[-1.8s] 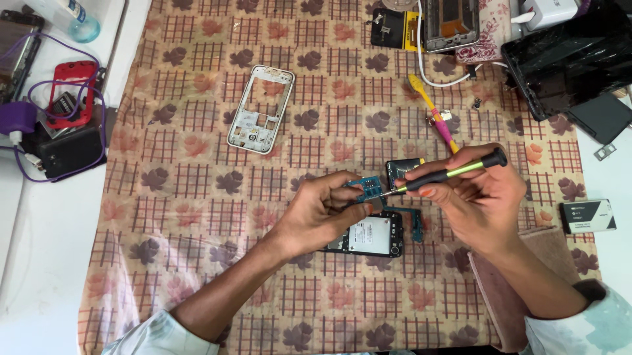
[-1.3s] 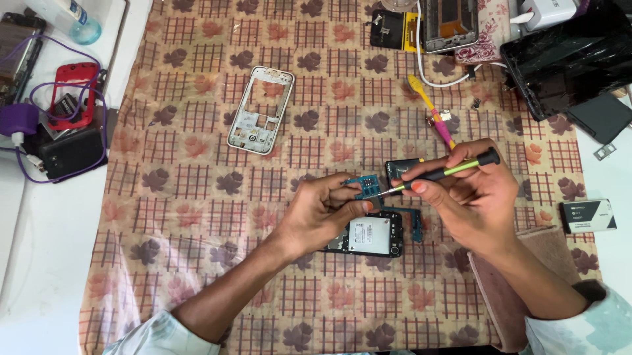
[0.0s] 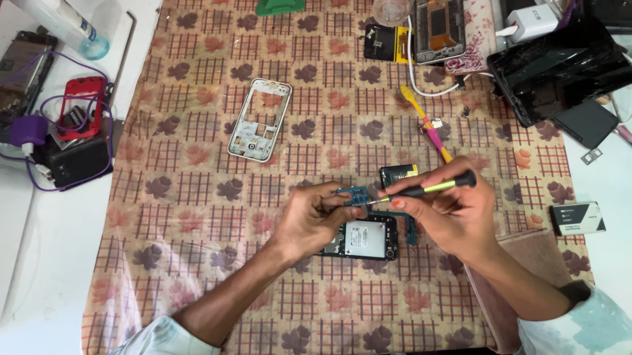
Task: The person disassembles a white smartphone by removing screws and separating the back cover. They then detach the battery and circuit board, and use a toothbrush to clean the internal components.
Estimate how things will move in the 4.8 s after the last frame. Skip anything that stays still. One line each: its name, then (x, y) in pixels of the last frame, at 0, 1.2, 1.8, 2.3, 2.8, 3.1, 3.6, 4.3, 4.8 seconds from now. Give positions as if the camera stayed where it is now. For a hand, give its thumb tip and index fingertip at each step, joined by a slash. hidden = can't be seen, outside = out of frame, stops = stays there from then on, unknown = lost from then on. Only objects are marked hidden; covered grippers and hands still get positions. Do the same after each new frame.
black and green screwdriver: (423, 190) (383, 230) (392, 225) (408, 215) (434, 159) (432, 166) (412, 203) (437, 218) (419, 223)
teal main circuit board: (354, 199) (351, 191) (354, 192) (352, 188) (353, 195) (355, 205) (323, 193) (344, 213) (354, 219)
small square metal shield: (360, 210) (363, 210) (367, 208) (370, 203) (408, 158) (401, 170) (399, 175) (395, 184) (395, 184)
left hand: (356, 211)/(362, 200) (356, 212)/(356, 180) (360, 222)/(358, 168) (357, 213)/(356, 165) (361, 202)/(361, 174) (355, 192)/(365, 176) (325, 186)/(348, 173) (323, 177)/(379, 199) (338, 190)/(381, 208)
right hand: (409, 195)/(426, 183) (373, 216)/(362, 198) (387, 214)/(367, 198) (395, 206)/(376, 195) (417, 159)/(424, 173) (411, 167)/(424, 183) (404, 194)/(412, 190) (409, 218)/(405, 214) (401, 229)/(390, 216)

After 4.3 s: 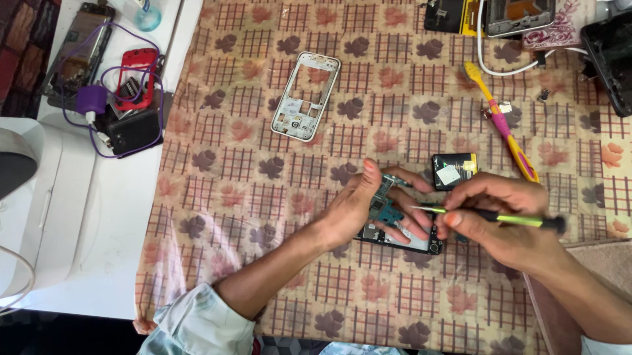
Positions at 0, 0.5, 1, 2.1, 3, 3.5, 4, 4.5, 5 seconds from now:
black and green screwdriver: (489, 215) (466, 218) (447, 215) (381, 276) (489, 156) (505, 161) (467, 209) (490, 193) (495, 190)
teal main circuit board: (385, 200) (395, 208) (392, 213) (351, 168) (358, 174) (376, 168) (401, 201) (411, 203) (416, 216)
left hand: (367, 162)/(424, 188) (382, 176)/(425, 198) (387, 182)/(418, 203) (311, 137)/(374, 143) (354, 181)/(381, 146) (393, 177)/(397, 152) (397, 195)/(405, 205) (405, 196)/(412, 191) (395, 199)/(403, 203)
right hand: (456, 212)/(452, 207) (445, 223)/(435, 207) (430, 215)/(417, 210) (381, 296)/(358, 274) (474, 149)/(473, 132) (482, 146)/(490, 137) (415, 212)/(425, 188) (435, 197)/(447, 189) (438, 190)/(452, 186)

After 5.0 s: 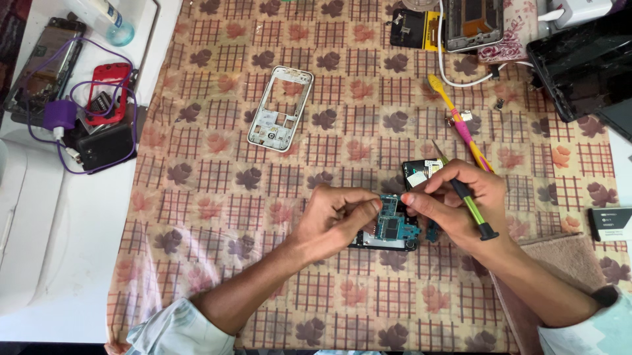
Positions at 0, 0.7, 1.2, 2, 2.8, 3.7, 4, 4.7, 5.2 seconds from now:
black and green screwdriver: (464, 192) (465, 195) (469, 197) (467, 198) (449, 215) (452, 219) (450, 216) (459, 207) (462, 194)
teal main circuit board: (393, 221) (396, 226) (400, 223) (397, 229) (392, 229) (403, 220) (401, 219) (394, 189) (397, 182)
left hand: (373, 205)/(381, 209) (373, 204)/(380, 212) (365, 210)/(382, 211) (372, 208)/(382, 215) (370, 215)/(382, 213) (371, 208)/(387, 197) (382, 210)/(383, 204) (368, 199)/(365, 194) (371, 192)/(366, 193)
right hand: (413, 195)/(425, 191) (413, 200)/(425, 196) (415, 201)/(431, 199) (414, 204)/(429, 200) (402, 219)/(406, 206) (410, 205)/(410, 200) (405, 210)/(403, 200) (408, 203)/(407, 181) (409, 188)/(409, 171)

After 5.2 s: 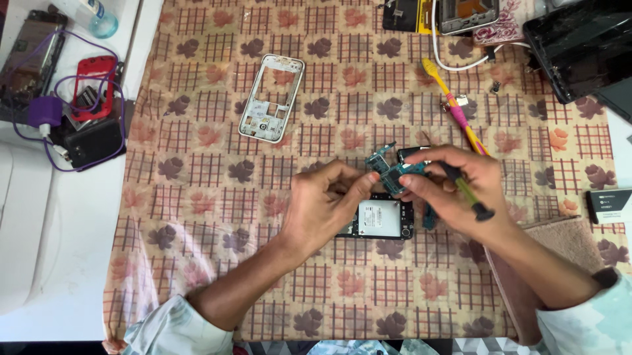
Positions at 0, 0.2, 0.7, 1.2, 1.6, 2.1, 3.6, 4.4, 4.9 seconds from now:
black and green screwdriver: (459, 180) (455, 182) (464, 205) (446, 203) (442, 195) (449, 193) (439, 193) (508, 149) (484, 121)
teal main circuit board: (393, 171) (389, 171) (372, 190) (374, 190) (367, 191) (370, 187) (377, 211) (422, 162) (402, 123)
left hand: (368, 181)/(362, 183) (384, 199)/(382, 174) (373, 194)/(378, 197) (383, 197)/(387, 192) (378, 198)/(379, 200) (377, 190)/(385, 192) (386, 219)/(391, 218) (387, 234)/(374, 172) (391, 244)/(367, 191)
right hand: (406, 177)/(405, 159) (413, 179)/(411, 159) (470, 182)/(443, 186) (423, 196)/(424, 181) (419, 196)/(413, 185) (436, 193)/(433, 176) (411, 203)/(408, 185) (462, 144)/(469, 124) (449, 124)/(452, 96)

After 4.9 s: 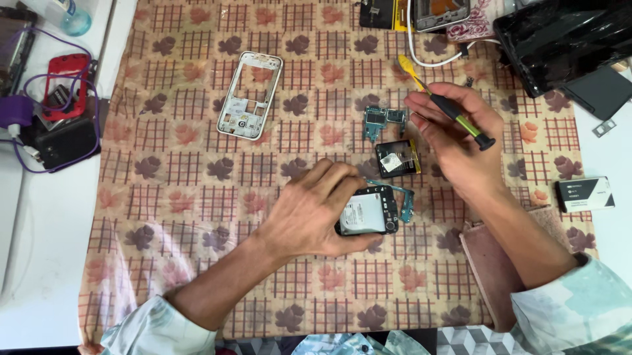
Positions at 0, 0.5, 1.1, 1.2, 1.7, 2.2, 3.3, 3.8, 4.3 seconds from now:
black and green screwdriver: (454, 113) (449, 116) (404, 128) stops
black opened phone body: (355, 213) (360, 209) (356, 233) (356, 233) (371, 219) (378, 184) (396, 207) (390, 208) (379, 188)
yellow and pink toothbrush: (430, 99) (435, 113) (447, 93) (460, 75) (455, 202) (442, 224) (421, 198) (425, 156) (389, 99)
black and yellow phone battery: (398, 159) (398, 159) (398, 159) (398, 159) (398, 159) (398, 159) (398, 159) (398, 159) (391, 131)
left hand: (374, 239)/(350, 187) (379, 227)/(360, 179) (312, 177)/(330, 148) (317, 181)/(338, 151) (324, 244)/(343, 207) (352, 211)/(338, 162) (335, 214)/(340, 130) (366, 221)/(374, 159) (351, 222)/(341, 165)
right hand: (428, 120)/(430, 92) (436, 120)/(446, 122) (466, 112)/(463, 104) (482, 95)/(479, 82) (490, 219)/(472, 192) (460, 241)/(460, 218) (465, 220)/(449, 200) (445, 166)/(442, 159) (404, 117)/(402, 110)

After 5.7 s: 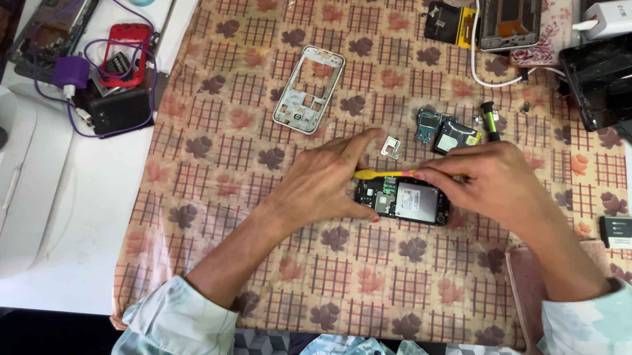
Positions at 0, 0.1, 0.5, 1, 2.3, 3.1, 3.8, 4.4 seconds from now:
yellow and pink toothbrush: (415, 175) (416, 183) (418, 176) (423, 173) (430, 179) (425, 190) (434, 192) (414, 190)
left hand: (369, 222)/(372, 130) (371, 221)/(373, 127) (366, 220)/(369, 125) (369, 221)/(367, 116) (366, 219)/(365, 126) (365, 219)/(360, 123) (356, 228)/(367, 129) (351, 221)/(376, 132)
right hand: (423, 177)/(417, 172) (431, 180)/(426, 175) (432, 176)/(430, 171) (438, 175)/(432, 172) (439, 183)/(438, 182) (440, 197)/(430, 195) (453, 198)/(444, 192) (428, 202)/(419, 195)

